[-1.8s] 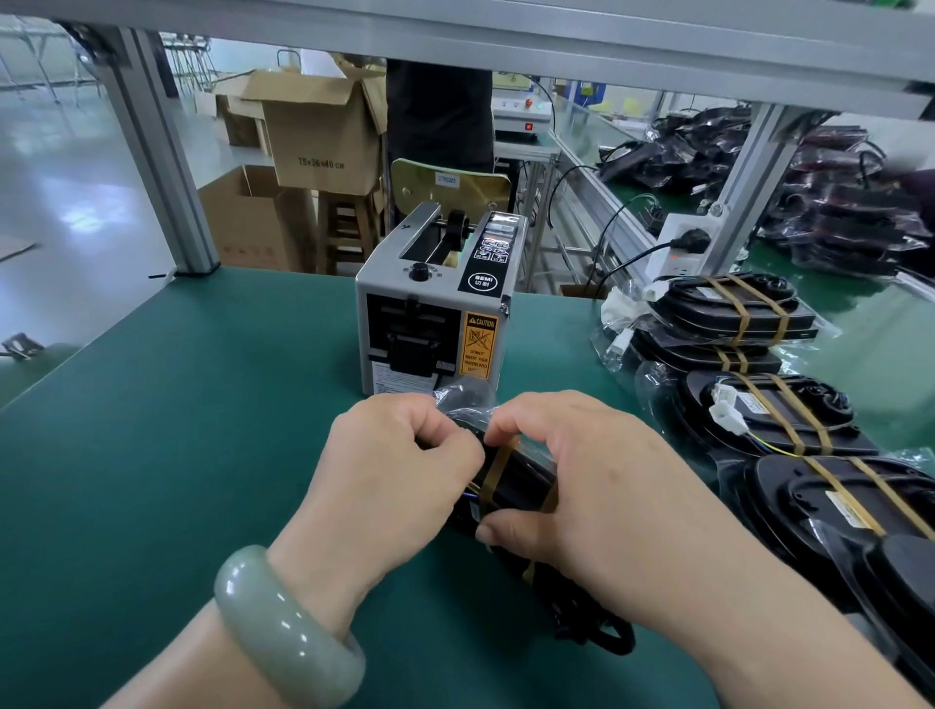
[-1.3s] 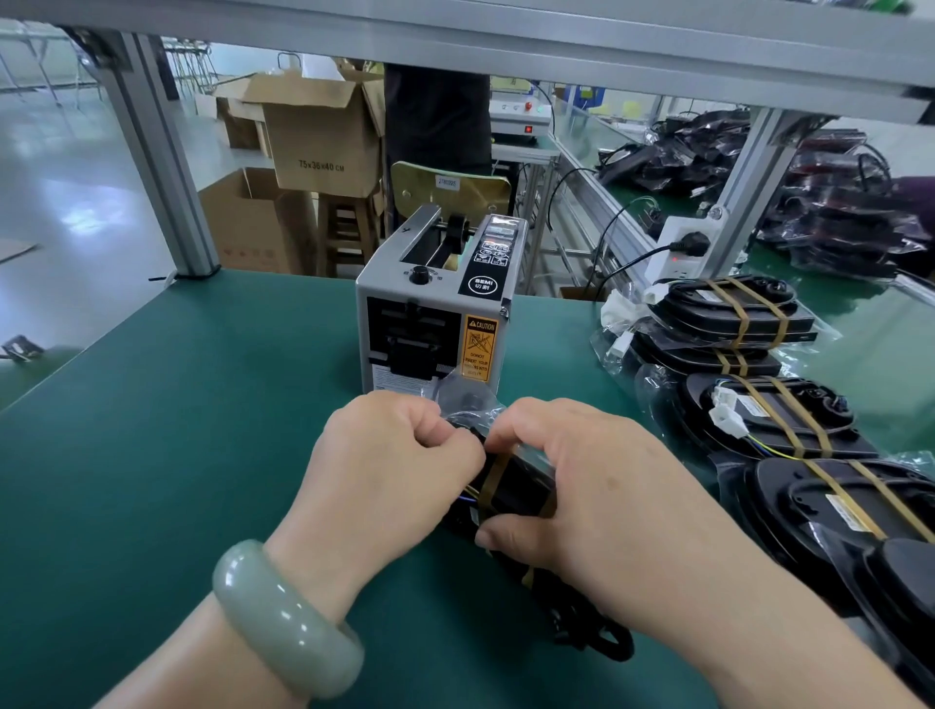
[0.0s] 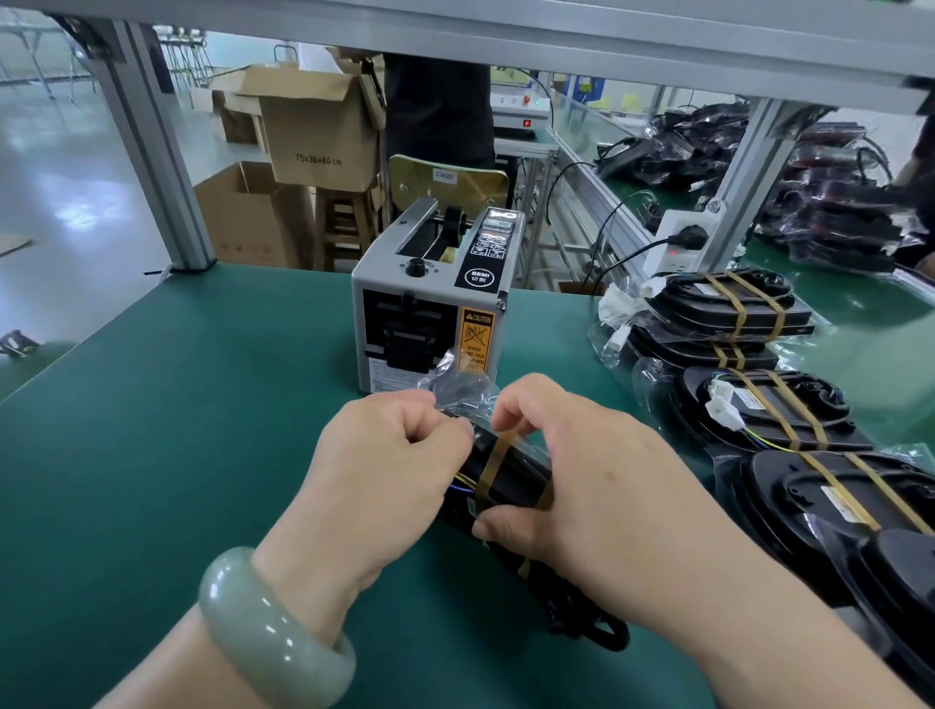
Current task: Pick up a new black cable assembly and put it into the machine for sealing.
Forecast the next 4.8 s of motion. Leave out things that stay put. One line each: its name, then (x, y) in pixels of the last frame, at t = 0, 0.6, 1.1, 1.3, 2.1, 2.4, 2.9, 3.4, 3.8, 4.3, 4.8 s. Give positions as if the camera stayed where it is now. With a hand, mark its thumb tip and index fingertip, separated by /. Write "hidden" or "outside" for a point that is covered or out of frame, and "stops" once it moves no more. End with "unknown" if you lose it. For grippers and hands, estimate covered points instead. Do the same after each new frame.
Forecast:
left hand: (453, 413)/(430, 453) (449, 407)/(429, 448) (447, 413)/(433, 451) (449, 412)/(438, 448) (466, 409)/(427, 420) (490, 394)/(484, 405) (486, 424)/(512, 398) (460, 364)/(471, 353) (395, 331)/(397, 343) (405, 321)/(403, 331) (488, 421)/(486, 441)
right hand: (458, 532)/(499, 426) (458, 529)/(491, 426) (458, 530)/(491, 428) (460, 529)/(481, 435) (465, 521)/(477, 433) (467, 519)/(515, 431) (545, 584)/(543, 401) (551, 614)/(550, 464) (548, 603)/(558, 478) (552, 598)/(558, 474) (485, 588)/(513, 458)

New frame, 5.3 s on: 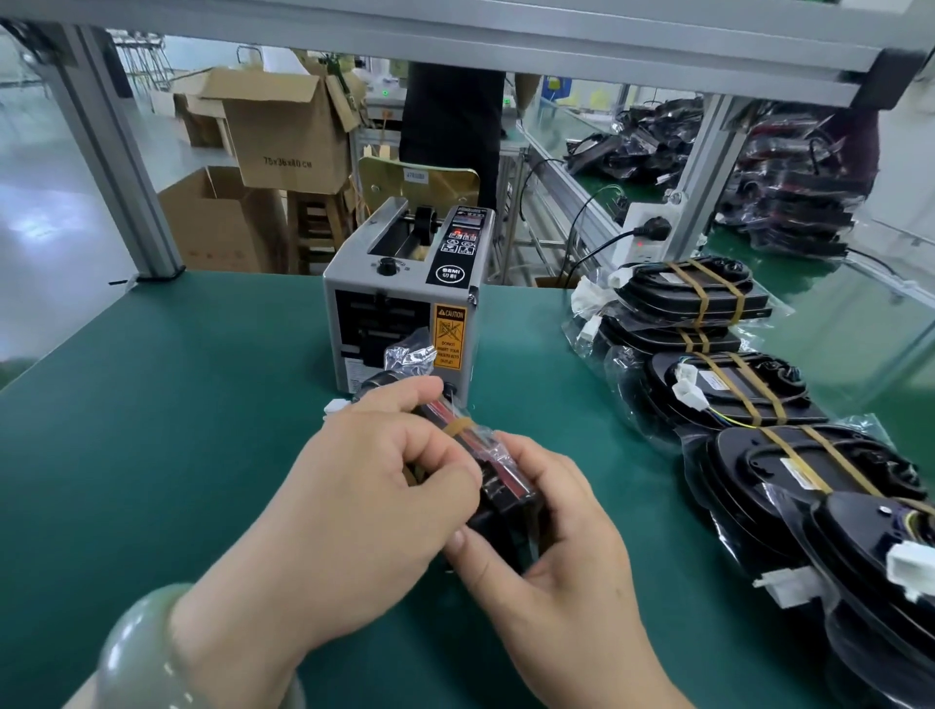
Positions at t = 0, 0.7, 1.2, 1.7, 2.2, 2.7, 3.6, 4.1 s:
black lamp cable assembly with red lens, banded in plastic: (467, 468) (468, 467) (473, 469) (477, 477) (488, 477) (473, 472) (494, 446) (484, 437)
left hand: (468, 472)/(481, 495) (485, 480)/(512, 475) (506, 494)/(529, 483) (532, 432)/(521, 424) (554, 476)/(549, 475) (503, 484)/(508, 436) (514, 495)/(516, 315) (435, 389)/(424, 325)
right hand: (432, 535)/(470, 433) (442, 530)/(479, 438) (509, 495)/(481, 452) (533, 508)/(490, 446) (457, 566)/(490, 489) (502, 563)/(491, 474) (499, 504)/(500, 382) (497, 539)/(511, 423)

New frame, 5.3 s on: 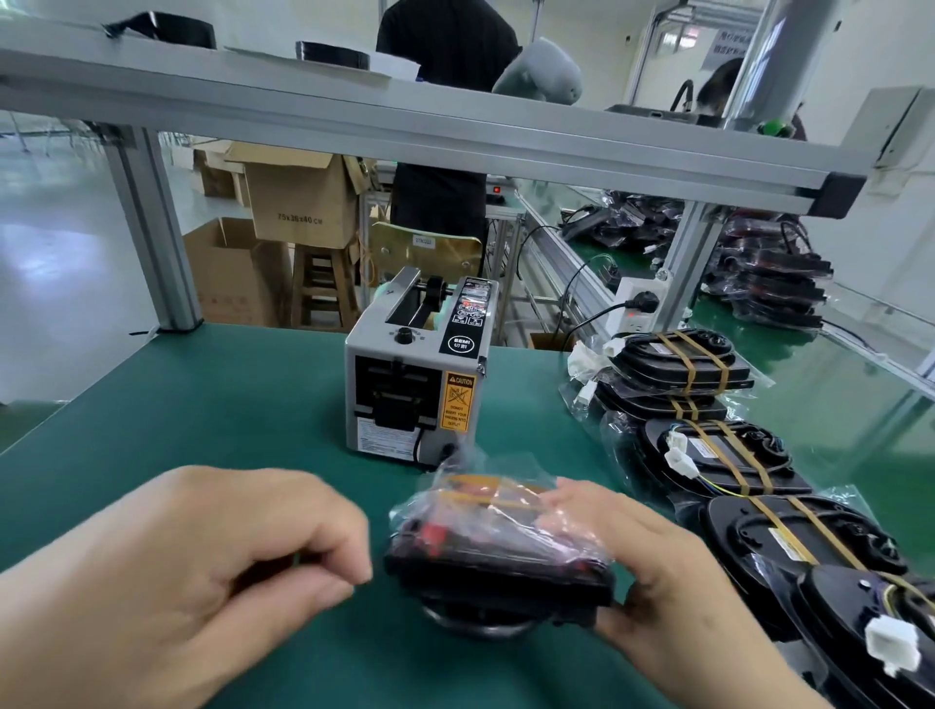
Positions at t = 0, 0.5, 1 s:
black lamp cable assembly with red lens, banded in plastic: (497, 548) (470, 565) (495, 550)
left hand: (357, 576)/(372, 576) (409, 556)/(407, 533) (158, 493)/(191, 522)
right hand: (552, 600)/(525, 522) (528, 605)/(507, 585) (567, 631)/(526, 583)

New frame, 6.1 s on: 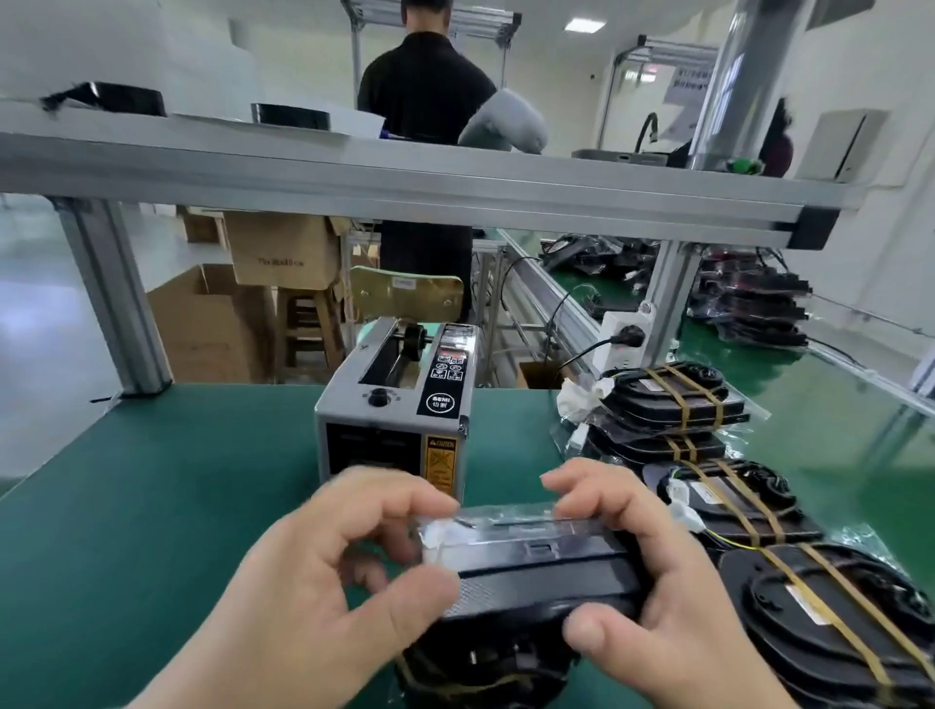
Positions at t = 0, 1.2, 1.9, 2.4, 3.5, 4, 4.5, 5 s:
black lamp cable assembly with white connector, banded in plastic: (519, 599) (521, 634) (496, 610) (474, 617) (484, 627) (483, 631) (489, 626) (491, 609)
left hand: (482, 674)/(484, 542) (374, 445)/(376, 459) (353, 450)/(339, 477) (453, 509)/(410, 530) (467, 505)/(421, 549) (472, 517)/(414, 537) (508, 477)/(432, 510) (464, 458)/(450, 476)
right hand: (571, 617)/(546, 507) outside/(573, 584) (517, 680)/(546, 543) (448, 668)/(485, 524) (474, 630)/(486, 524) (481, 608)/(477, 528) (492, 613)/(494, 533) (454, 683)/(548, 481)

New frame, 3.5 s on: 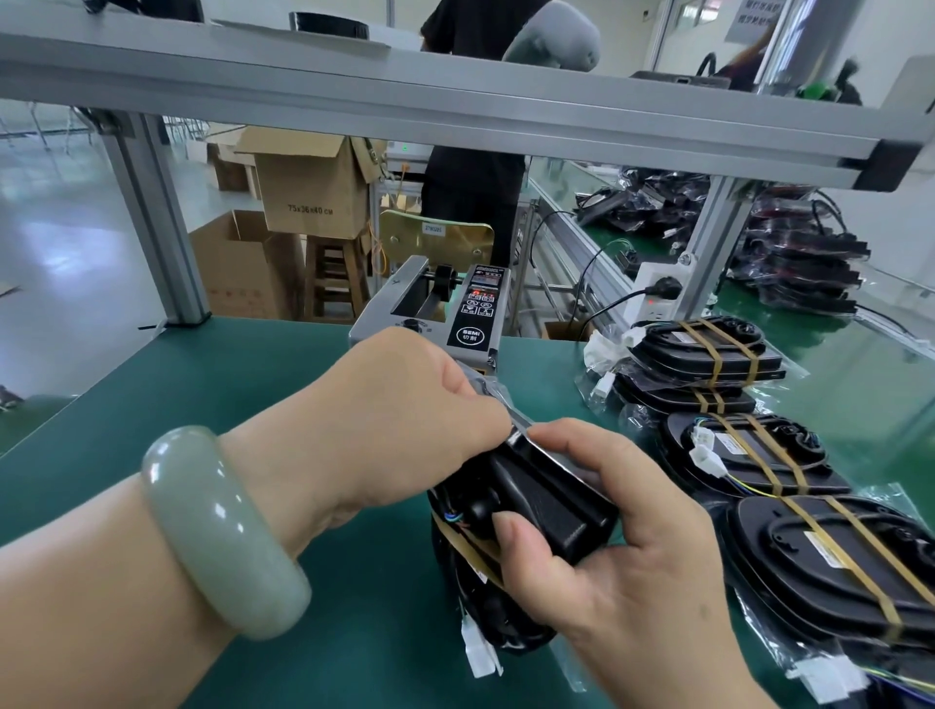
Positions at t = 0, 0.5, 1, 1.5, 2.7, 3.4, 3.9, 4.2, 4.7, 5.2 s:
black lamp cable assembly with white connector, banded in plastic: (511, 523) (510, 527) (516, 523) (518, 512) (552, 523) (525, 535) (517, 535) (508, 542) (510, 555) (515, 554)
left hand: (499, 418)/(453, 453) (504, 426)/(447, 444) (542, 390)/(465, 421) (495, 380)/(481, 395) (379, 398)/(389, 411) (398, 383)/(405, 391) (401, 377)/(403, 390) (439, 434)/(421, 469) (430, 457)/(411, 496) (428, 473)/(413, 500)
right hand: (503, 521)/(518, 431) (510, 505)/(507, 438) (519, 510)/(524, 444) (483, 563)/(581, 396) (580, 540)/(560, 481) (555, 572)/(513, 484) (512, 581)/(513, 494) (484, 582)/(462, 442) (483, 570)/(449, 421) (492, 570)/(451, 445)

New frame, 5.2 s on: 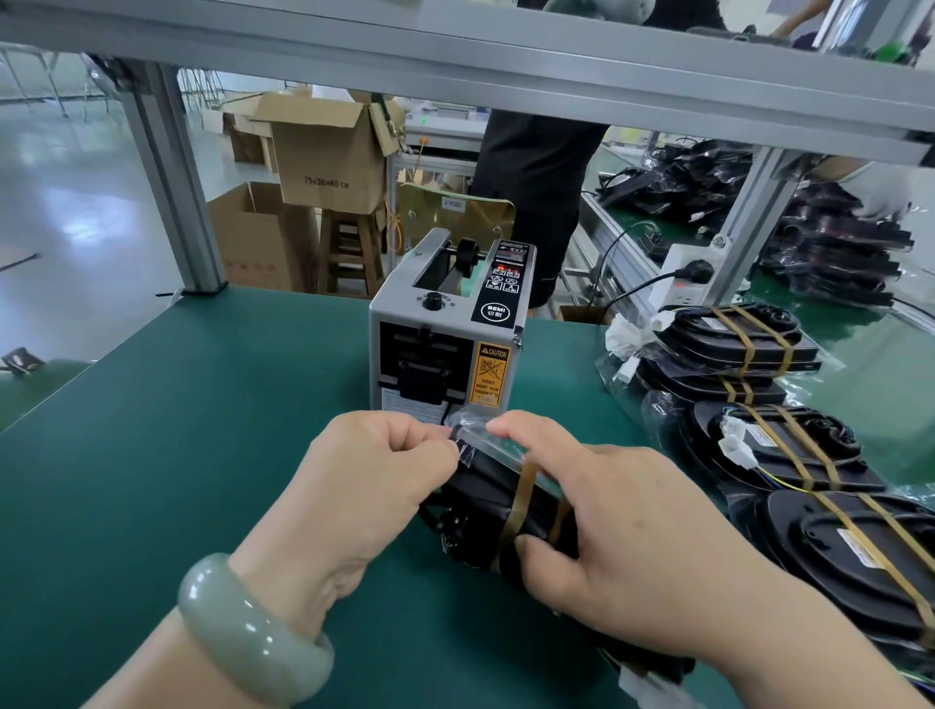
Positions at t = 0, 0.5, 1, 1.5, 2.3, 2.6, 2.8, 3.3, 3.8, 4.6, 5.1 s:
black lamp cable assembly with white connector, banded in plastic: (544, 538) (546, 540) (544, 541) (547, 538) (580, 528) (567, 532) (565, 533) (564, 525) (529, 511) (518, 518) (513, 514)
left hand: (452, 450)/(434, 477) (449, 444)/(452, 456) (451, 440)/(454, 453) (492, 420)/(486, 417) (445, 403)/(470, 381) (409, 361)/(413, 375) (417, 351)/(421, 365) (410, 350)/(412, 361) (516, 472)/(528, 491) (532, 507)/(556, 508) (542, 516)/(540, 534)
right hand: (519, 553)/(479, 423) (518, 548)/(468, 433) (505, 537)/(461, 447) (519, 541)/(496, 452) (599, 616)/(598, 479) (587, 600)/(588, 484) (579, 598)/(591, 484) (574, 588)/(588, 500) (519, 565)/(522, 470) (570, 500)/(523, 479) (571, 497)/(523, 478)

